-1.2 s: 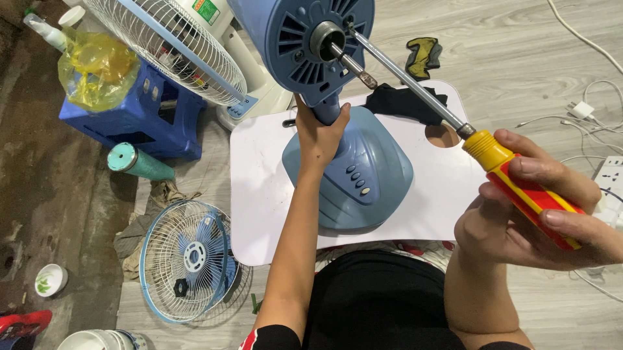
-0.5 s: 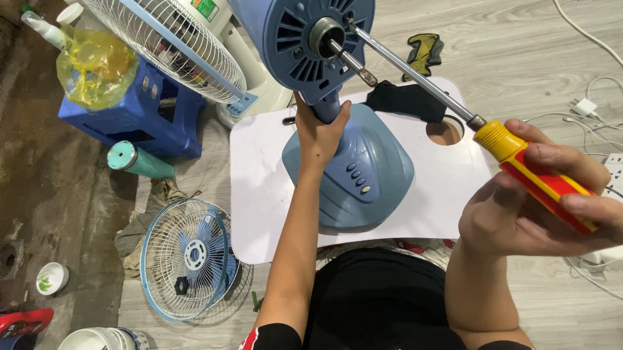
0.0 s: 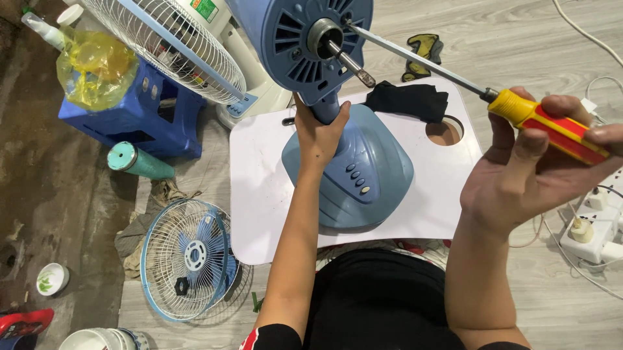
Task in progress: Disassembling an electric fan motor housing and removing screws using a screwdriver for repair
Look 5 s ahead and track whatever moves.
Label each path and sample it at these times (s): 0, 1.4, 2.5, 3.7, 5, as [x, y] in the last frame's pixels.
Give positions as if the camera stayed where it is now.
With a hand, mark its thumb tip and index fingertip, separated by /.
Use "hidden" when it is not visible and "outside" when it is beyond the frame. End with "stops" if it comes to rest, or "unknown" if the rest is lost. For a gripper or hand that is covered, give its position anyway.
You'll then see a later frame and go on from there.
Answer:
red and yellow screwdriver: [506, 103] [493, 132] [494, 121] [478, 125] [473, 121]
left hand: [347, 103]/[311, 76] [348, 106]/[306, 77] [403, 67]/[407, 15] [403, 76]/[404, 38] [400, 73]/[397, 33]
right hand: [536, 125]/[589, 131] [527, 176]/outside [533, 176]/outside [542, 181]/[595, 177] [529, 192]/outside

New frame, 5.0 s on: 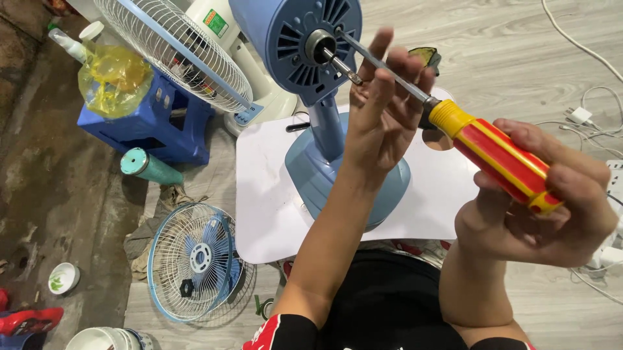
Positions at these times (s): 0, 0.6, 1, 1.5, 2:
red and yellow screwdriver: [448, 116] [462, 114] [462, 117] [466, 111] [470, 119]
left hand: [387, 77]/[384, 43] [329, 120]/[299, 114] [343, 106]/[324, 94] [345, 105]/[325, 94] [347, 105]/[334, 103]
right hand: [493, 173]/[568, 172] [463, 140]/[485, 132] [464, 155]/[500, 106] [481, 143]/[513, 117] [495, 134]/[537, 124]

